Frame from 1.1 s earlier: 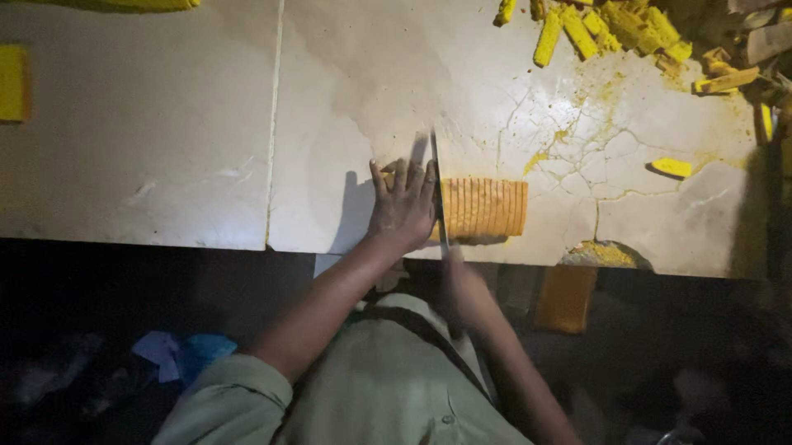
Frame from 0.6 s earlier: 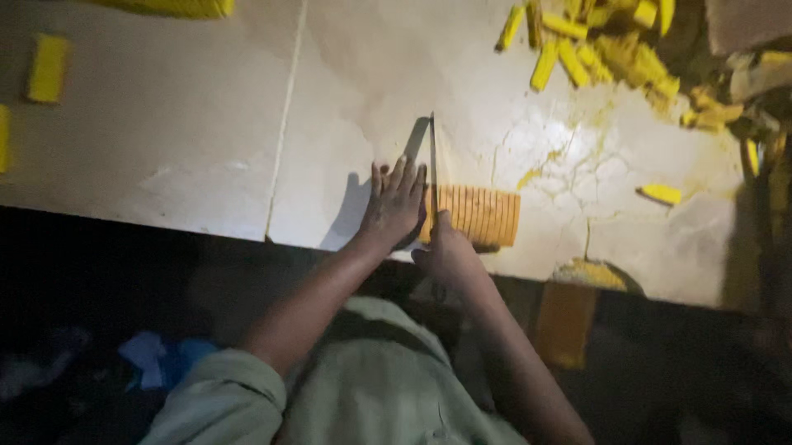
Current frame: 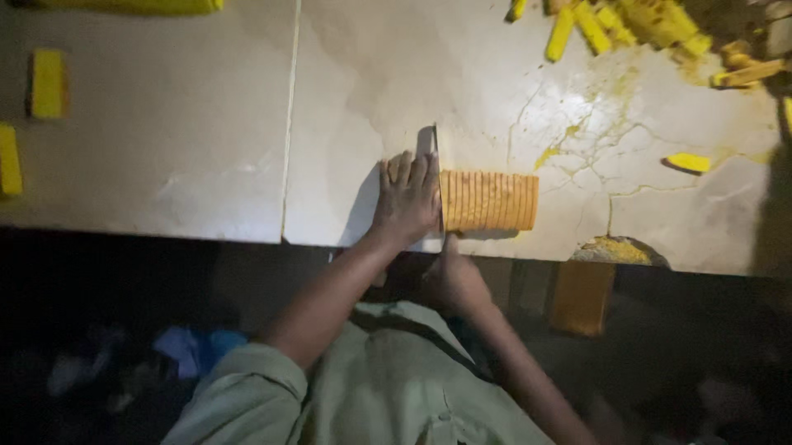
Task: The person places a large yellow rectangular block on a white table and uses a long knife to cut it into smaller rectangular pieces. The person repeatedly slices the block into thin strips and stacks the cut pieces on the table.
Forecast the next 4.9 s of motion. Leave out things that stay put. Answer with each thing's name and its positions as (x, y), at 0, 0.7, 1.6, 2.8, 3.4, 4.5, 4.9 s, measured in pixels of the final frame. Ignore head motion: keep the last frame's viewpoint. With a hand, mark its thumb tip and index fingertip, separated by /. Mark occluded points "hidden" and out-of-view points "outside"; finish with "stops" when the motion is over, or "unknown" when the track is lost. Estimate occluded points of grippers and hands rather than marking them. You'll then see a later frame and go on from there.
long knife: (441, 200) (437, 205) (429, 159) (424, 187) (418, 219) (401, 158) (402, 223)
left hand: (436, 196)/(432, 153) (436, 200)/(427, 158) (422, 193)/(417, 151) (416, 190)/(411, 147) (413, 195)/(407, 151) (401, 190)/(399, 149) (399, 196)/(395, 153)
right hand: (433, 270)/(453, 244) (428, 285)/(453, 246) (428, 239)/(444, 217) (417, 268)/(437, 245) (419, 274)/(427, 268) (382, 233)/(412, 200) (385, 302)/(406, 264)

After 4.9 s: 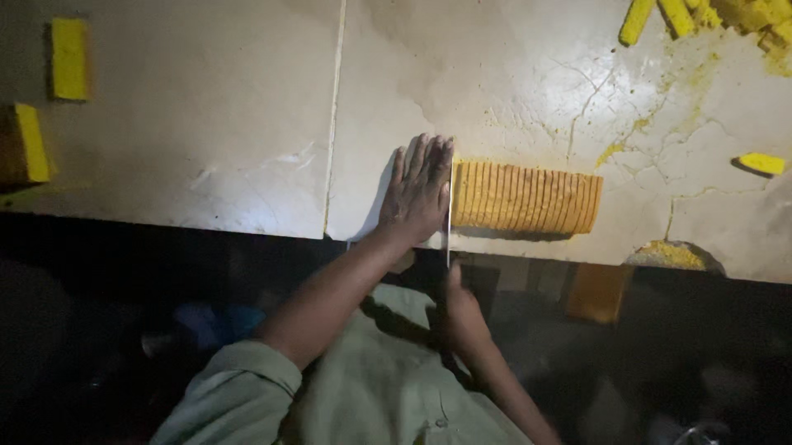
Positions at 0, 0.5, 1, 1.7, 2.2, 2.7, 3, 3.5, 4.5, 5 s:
long knife: (450, 220) (524, 187) (603, 178) (356, 17) outside (524, 141) (741, 173) outside hidden hidden
sliced yellow loaf with brown crust: (520, 198) (518, 193) (518, 193) (292, 98) (167, 35) hidden hidden hidden hidden hidden
thin yellow end slice: hidden (422, 153) (496, 31) hidden hidden outside outside outside hidden hidden
left hand: (445, 189)/(445, 142) (439, 171)/(420, 151) (482, 158)/(482, 102) (255, 151)/(205, 101) (129, 62)/(62, 10) (262, 86)/(214, 53) (369, 161)/(333, 137) (626, 260)/(662, 224) (690, 267)/(739, 225) unknown
right hand: (427, 301)/(449, 262) (496, 264)/(516, 233) (591, 255)/(594, 243) (375, 116)/(374, 101) (315, 69)/(308, 54) (557, 201)/(555, 181) (730, 225)/(752, 204) (658, 267)/(692, 260) unknown

